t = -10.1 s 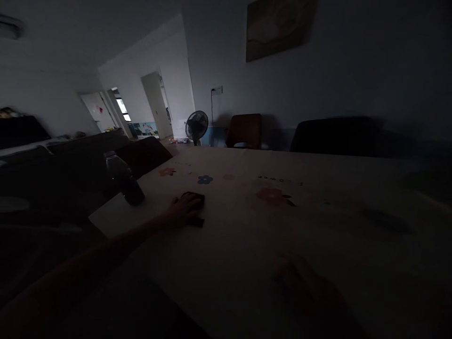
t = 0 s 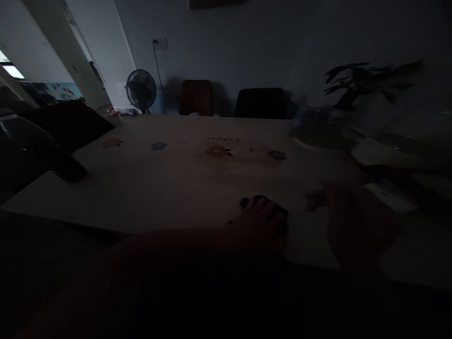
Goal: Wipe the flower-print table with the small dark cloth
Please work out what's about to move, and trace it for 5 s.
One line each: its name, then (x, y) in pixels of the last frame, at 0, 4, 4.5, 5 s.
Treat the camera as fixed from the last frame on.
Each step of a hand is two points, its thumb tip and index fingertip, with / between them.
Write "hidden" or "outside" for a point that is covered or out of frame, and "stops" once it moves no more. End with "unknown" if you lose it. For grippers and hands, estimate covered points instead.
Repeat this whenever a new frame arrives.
small dark cloth: (267, 214) (267, 199) (252, 205) (198, 227)
left hand: (285, 242)/(281, 213) (157, 154)/(159, 147) stops

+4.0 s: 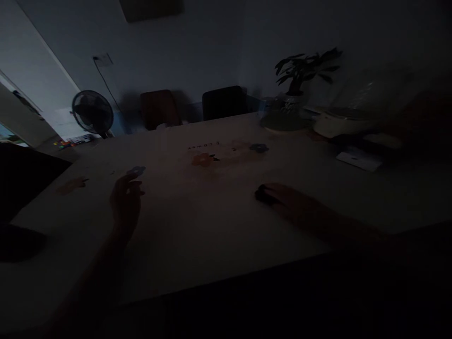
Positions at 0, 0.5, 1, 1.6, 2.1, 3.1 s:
small dark cloth: (267, 195) (256, 207) (216, 257) (216, 232) (204, 227) (284, 213)
left hand: (137, 184)/(137, 175) (144, 182)/(144, 173) (140, 183)/(140, 173) (150, 185)/(152, 176) (154, 185)/(156, 177) (138, 185)/(135, 181)
right hand: (272, 203)/(262, 191) (251, 222)/(248, 200) (208, 226)/(202, 231) (202, 166)/(206, 174) (188, 286)/(182, 247) (295, 204)/(277, 195)

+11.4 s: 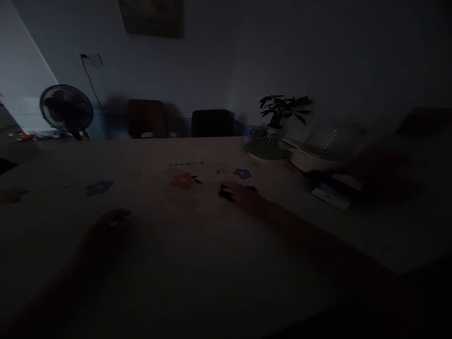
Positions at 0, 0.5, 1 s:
small dark cloth: (234, 192) (229, 181) (225, 172)

